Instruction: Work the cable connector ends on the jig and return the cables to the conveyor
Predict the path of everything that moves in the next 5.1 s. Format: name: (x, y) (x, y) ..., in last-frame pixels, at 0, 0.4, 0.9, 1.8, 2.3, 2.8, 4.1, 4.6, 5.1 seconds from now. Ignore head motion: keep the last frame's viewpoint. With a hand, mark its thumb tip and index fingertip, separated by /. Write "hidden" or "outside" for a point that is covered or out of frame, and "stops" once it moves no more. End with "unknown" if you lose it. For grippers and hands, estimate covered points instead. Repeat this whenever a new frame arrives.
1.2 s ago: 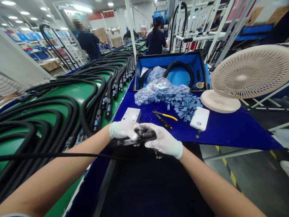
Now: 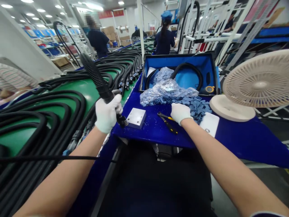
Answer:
black corrugated hose with connector: hidden (117, 85) (119, 85) (75, 133) (75, 133) hidden hidden hidden hidden
black corrugated hose with connector: hidden hidden hidden (37, 168) (52, 149) (70, 125) (124, 132) (130, 132) (132, 128)
yellow and black cutting pliers: (168, 122) (168, 122) (168, 122) (168, 122) (168, 122) (168, 122) (138, 121) (141, 124) (145, 123)
small blue plastic clip: hidden (163, 106) (127, 108) hidden hidden hidden hidden hidden hidden
right hand: (172, 110)/(173, 108) (162, 110)/(160, 106) (128, 112)/(132, 115) (128, 118)/(128, 117) (126, 119)/(125, 118) (108, 144)/(101, 141) (148, 134)/(134, 127) (147, 132)/(144, 134) (147, 130)/(146, 131)

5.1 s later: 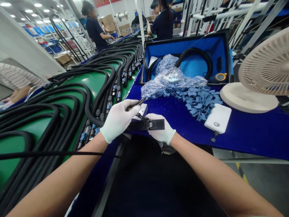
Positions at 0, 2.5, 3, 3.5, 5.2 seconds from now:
black corrugated hose with connector: (131, 125) hidden (102, 75) (116, 74) (62, 131)
yellow and black cutting pliers: (145, 119) (168, 121) stops
small blue plastic clip: hidden hidden (177, 104) (178, 105) (61, 151)
right hand: (148, 127)/(146, 127) (178, 111)/(178, 109) (181, 111)/(176, 106) (183, 112)/(182, 110) (128, 111)/(129, 111)

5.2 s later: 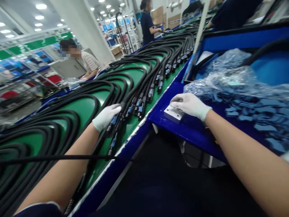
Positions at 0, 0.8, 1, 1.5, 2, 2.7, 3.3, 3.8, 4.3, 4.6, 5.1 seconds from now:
black corrugated hose with connector: hidden (90, 111) (118, 99) (135, 115) (168, 122) (174, 127) (154, 109) (155, 107) (153, 103) (160, 107) (158, 117)
yellow and black cutting pliers: (215, 128) (215, 128) (215, 128) (205, 121) (189, 116) (188, 121) (192, 116) (191, 121) (214, 125) (229, 128) (229, 128)
left hand: (122, 107)/(121, 105) (91, 101)/(97, 102) (116, 89)/(117, 89) (166, 120)/(168, 118) (182, 105)/(182, 101) (194, 111)/(194, 106) (204, 95)/(205, 90) (208, 104)/(206, 97) (211, 100)/(208, 94) (210, 124)/(219, 119) (209, 138)/(223, 116)
right hand: (172, 104)/(171, 104) (143, 134)/(140, 117) (145, 141)/(140, 125) (205, 134)/(210, 132) (205, 130)/(193, 125) (200, 133)/(196, 133) (205, 129)/(195, 124) (203, 130)/(201, 129) unknown

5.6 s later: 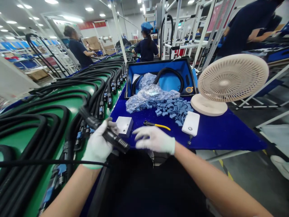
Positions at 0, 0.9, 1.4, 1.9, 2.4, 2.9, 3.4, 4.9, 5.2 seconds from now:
black corrugated hose with connector: (96, 124) (100, 95) (97, 95) (76, 122) (53, 152) hidden hidden hidden hidden
black corrugated hose with connector: hidden hidden hidden hidden outside (36, 138) (74, 142) (90, 130) (92, 129)
yellow and black cutting pliers: (157, 125) (157, 125) (157, 125) (157, 125) (157, 125) (157, 125) (151, 127) (134, 133) (137, 132)
small blue plastic clip: hidden (127, 120) (108, 120) hidden hidden hidden hidden hidden hidden
left hand: (109, 121)/(114, 120) (112, 107)/(112, 107) (109, 108)/(110, 107) unknown
right hand: (141, 138)/(140, 132) (127, 124)/(123, 122) (107, 124)/(115, 125) (112, 126)/(114, 127) (105, 138)/(105, 137) (85, 179)/(85, 167) (150, 135)/(155, 133) (140, 141)/(137, 139) (139, 138)/(137, 132)

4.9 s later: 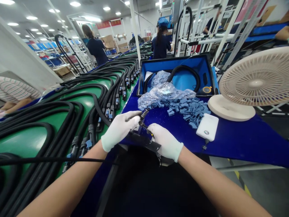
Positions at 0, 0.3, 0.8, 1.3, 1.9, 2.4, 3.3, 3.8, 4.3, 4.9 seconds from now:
black corrugated hose with connector: (108, 124) (111, 122) (109, 121) (112, 131) (124, 118) (100, 94) (114, 93) (84, 108) (84, 130) hidden
yellow and black cutting pliers: (147, 130) (149, 130) (157, 122) (167, 129) stops
left hand: (141, 119)/(143, 113) (145, 115)/(146, 112) (142, 111)/(143, 107) (148, 133)/(155, 131) (140, 130)/(140, 128) (120, 101)/(120, 99) (126, 103)/(127, 102) (92, 113)/(95, 115) unknown
right hand: (153, 139)/(150, 137) (151, 136)/(149, 129) (158, 137)/(156, 123) (152, 141)/(152, 124) (152, 138)/(154, 125) (173, 117)/(171, 115) (126, 118)/(130, 119) (124, 120)/(128, 121) (123, 127)/(123, 128) (114, 156)/(108, 148)

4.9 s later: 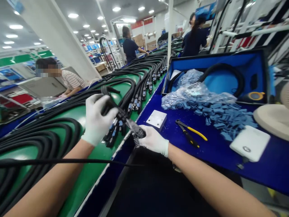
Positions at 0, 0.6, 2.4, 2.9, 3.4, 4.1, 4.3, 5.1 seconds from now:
black corrugated hose with connector: (114, 107) (121, 124) (129, 119) (134, 126) (134, 131) (141, 114) (142, 106) (146, 86)
yellow and black cutting pliers: (190, 133) (181, 127) (193, 128) (226, 134) (226, 134) (226, 134) (226, 134) hidden
left hand: (120, 112)/(116, 100) (152, 121)/(153, 118) (169, 109)/(170, 110) (173, 131)/(178, 132) (174, 136)/(183, 130) (153, 115)/(156, 116) unknown
right hand: (138, 144)/(134, 136) (186, 135)/(186, 136) (180, 141)/(180, 124) (178, 139)/(177, 117) (180, 144)/(176, 120) (180, 137)/(180, 133) (204, 120)/(204, 119) (163, 117)/(162, 114)

